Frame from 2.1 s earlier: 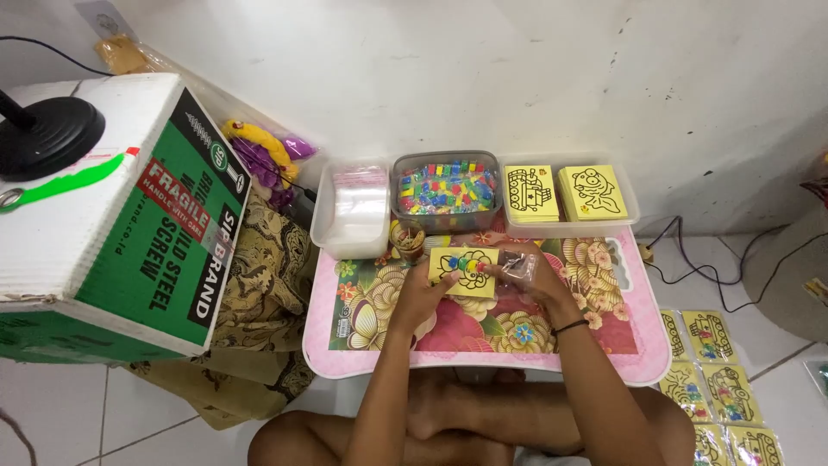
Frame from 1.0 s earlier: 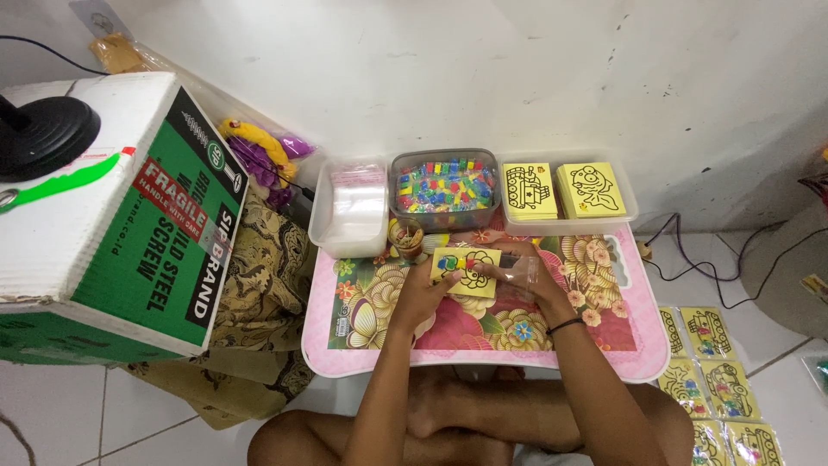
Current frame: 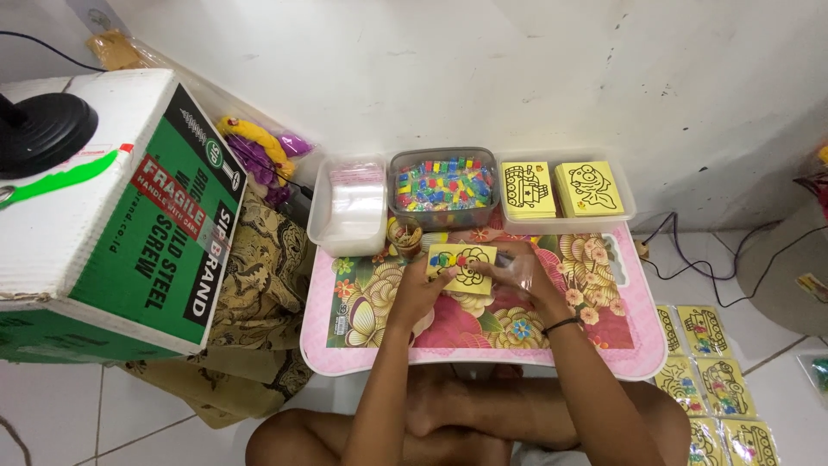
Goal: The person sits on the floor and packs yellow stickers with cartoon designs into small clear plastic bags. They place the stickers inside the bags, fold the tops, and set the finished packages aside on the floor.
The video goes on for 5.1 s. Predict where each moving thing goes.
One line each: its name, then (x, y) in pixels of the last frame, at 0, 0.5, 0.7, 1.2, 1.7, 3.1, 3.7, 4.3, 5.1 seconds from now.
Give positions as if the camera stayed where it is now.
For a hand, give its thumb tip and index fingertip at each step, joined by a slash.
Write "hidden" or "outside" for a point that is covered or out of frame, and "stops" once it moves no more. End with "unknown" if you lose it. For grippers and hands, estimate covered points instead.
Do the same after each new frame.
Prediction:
yellow cartoon sticker in a clear bag: (462, 268) (456, 262) (458, 263) (453, 256) (450, 254) (462, 267) stops
left hand: (454, 271)/(452, 256) (448, 267)/(448, 252) (449, 268)/(449, 253) (446, 260)/(445, 253) (444, 258)/(445, 255) (455, 274)/(442, 248) (476, 279)/(436, 242) (480, 266)/(433, 237) (487, 267)/(441, 240)
right hand: (480, 266)/(484, 266) (515, 241)/(512, 253) (514, 244)/(517, 251) (529, 309)/(478, 302) (517, 322)/(464, 284) (485, 286)/(485, 224) (486, 286)/(482, 228) (490, 289)/(482, 226) (484, 281)/(484, 223)

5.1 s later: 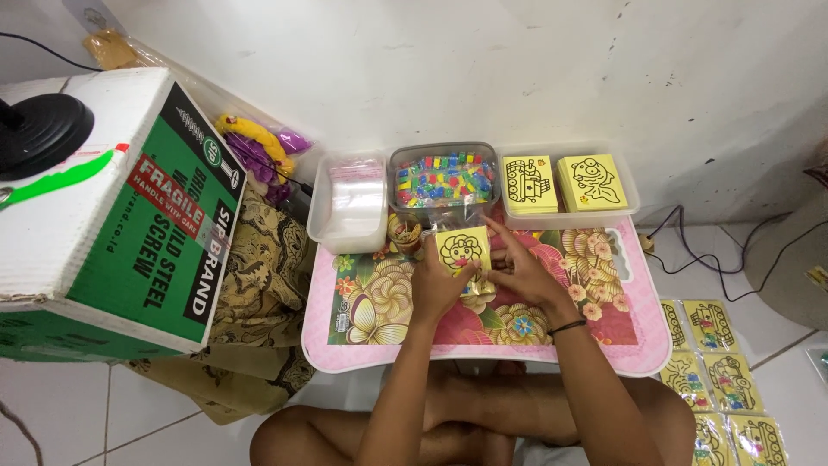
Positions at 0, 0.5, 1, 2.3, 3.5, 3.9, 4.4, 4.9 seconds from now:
yellow cartoon sticker in a clear bag: (466, 261) (475, 270) (474, 271) (472, 268) (472, 269) (475, 273) stops
left hand: (488, 262)/(442, 235) (451, 252)/(458, 259) (450, 252)/(458, 261) (444, 250)/(449, 252) (446, 251)/(450, 253) (448, 254)/(452, 255) (446, 253)/(450, 240) (447, 251)/(444, 253)
right hand: (485, 276)/(485, 218) (492, 245)/(495, 258) (491, 249)/(493, 265) (497, 274)/(485, 248) (487, 257)/(491, 228) (493, 257)/(520, 197) (490, 261)/(488, 232) (492, 249)/(489, 238)

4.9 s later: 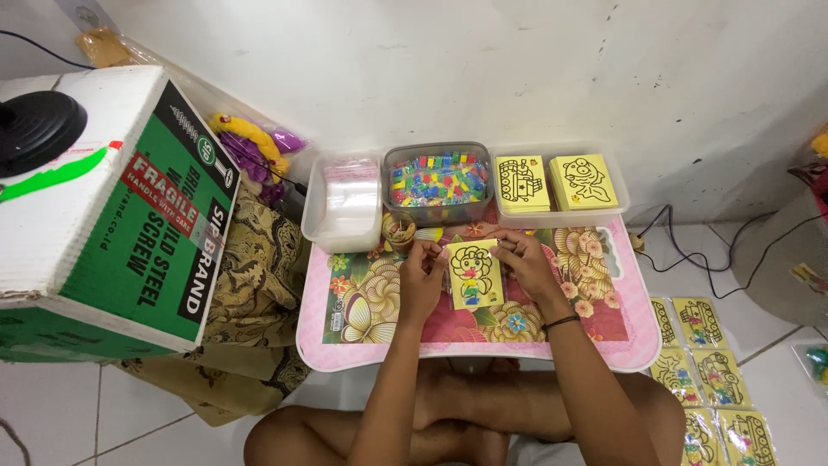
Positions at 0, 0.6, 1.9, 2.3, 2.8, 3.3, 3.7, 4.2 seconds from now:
left hand: (444, 250)/(441, 253) (438, 246)/(447, 255) (459, 254)/(464, 255) (468, 266)/(466, 260) (468, 272)/(466, 254) (464, 264)/(464, 244) (462, 263)/(459, 238) (465, 263)/(452, 241)
right hand: (489, 248)/(485, 237) (491, 243)/(487, 240) (492, 246)/(492, 245) (478, 260)/(484, 261) (469, 271)/(474, 267) (470, 265)/(469, 245) (469, 265)/(475, 236) (480, 265)/(505, 240)

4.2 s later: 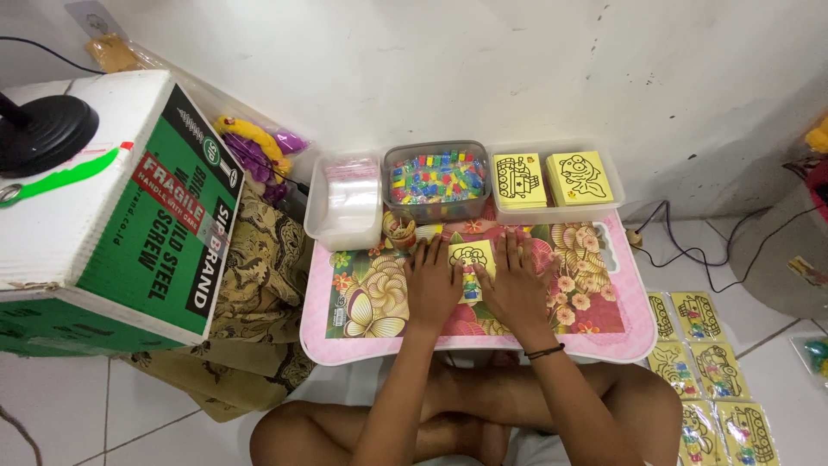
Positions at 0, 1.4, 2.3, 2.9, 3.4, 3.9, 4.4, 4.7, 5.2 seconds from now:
yellow cartoon sticker in a clear bag: (472, 271) (701, 307) (729, 373) (703, 355) (711, 357) (706, 356) (709, 353) (716, 356) (714, 358)
left hand: (461, 262)/(448, 240) (454, 275)/(453, 285) (427, 282)/(425, 287) (381, 288)/(379, 295) (380, 287)/(378, 292) (383, 287)/(382, 294) (398, 285)/(394, 292) stops
right hand: (475, 263)/(500, 239) (719, 296)/(724, 294) (736, 365)/(737, 362) (710, 352)/(712, 347) (696, 357)/(718, 341) (690, 362)/(712, 343) (678, 358)/(713, 341) (658, 368)/(683, 347) (654, 370)/(679, 353)

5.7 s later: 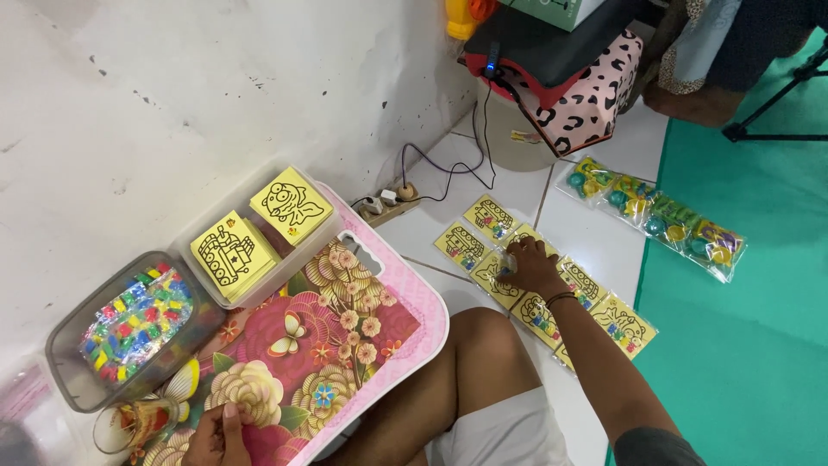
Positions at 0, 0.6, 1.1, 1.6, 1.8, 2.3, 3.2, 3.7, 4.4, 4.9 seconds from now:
left hand: (230, 410)/(236, 412) (233, 407)/(240, 410) (235, 405)/(243, 409) (235, 406)/(243, 409) (234, 405)/(242, 409) (235, 406)/(241, 409) (239, 404)/(246, 405) (226, 392)/(239, 393) (233, 402)/(238, 405) (230, 405)/(237, 406)
right hand: (501, 281)/(510, 251) (495, 291)/(494, 265) (496, 296)/(493, 269) (491, 288)/(492, 264) (490, 290)/(492, 266) (512, 261)/(511, 242) (524, 260)/(521, 238) (334, 310)/(316, 299) (270, 348)/(268, 331) (270, 348)/(266, 333)

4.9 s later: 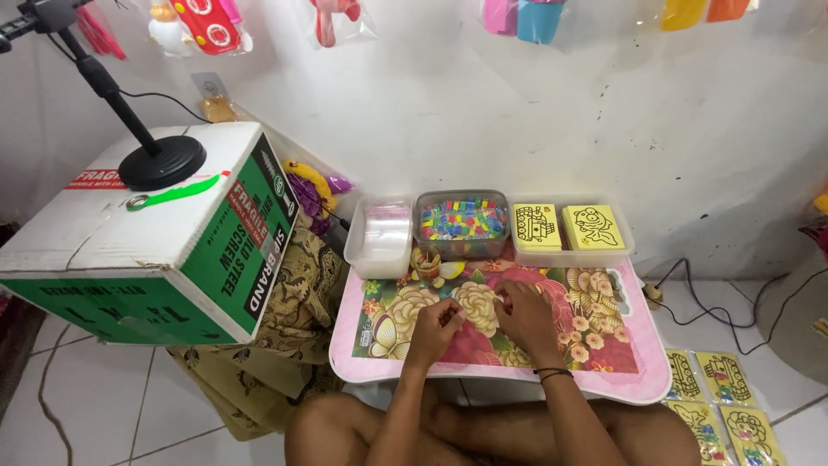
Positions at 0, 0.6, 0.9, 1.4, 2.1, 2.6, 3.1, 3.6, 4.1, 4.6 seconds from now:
empty clear plastic bag: hidden hidden hidden (371, 243) (366, 238) (495, 305) (485, 303) (490, 292) (487, 286) (485, 283)
left hand: (464, 316)/(464, 321) (451, 315)/(451, 309) (400, 268)/(402, 267) (377, 266)/(368, 258) (377, 226)/(386, 218) (476, 315)/(480, 314) (464, 312)/(463, 283) (469, 285)/(469, 294) (462, 290)/(468, 297) (457, 286)/(463, 297)
right hand: (496, 306)/(497, 295) (487, 302)/(488, 293) (486, 305)/(487, 294) (487, 308)/(490, 297) (489, 304)/(490, 302) (528, 291)/(497, 296) (519, 287)/(514, 286) (521, 287)/(524, 285) (522, 275)/(522, 282) (516, 277)/(516, 284)

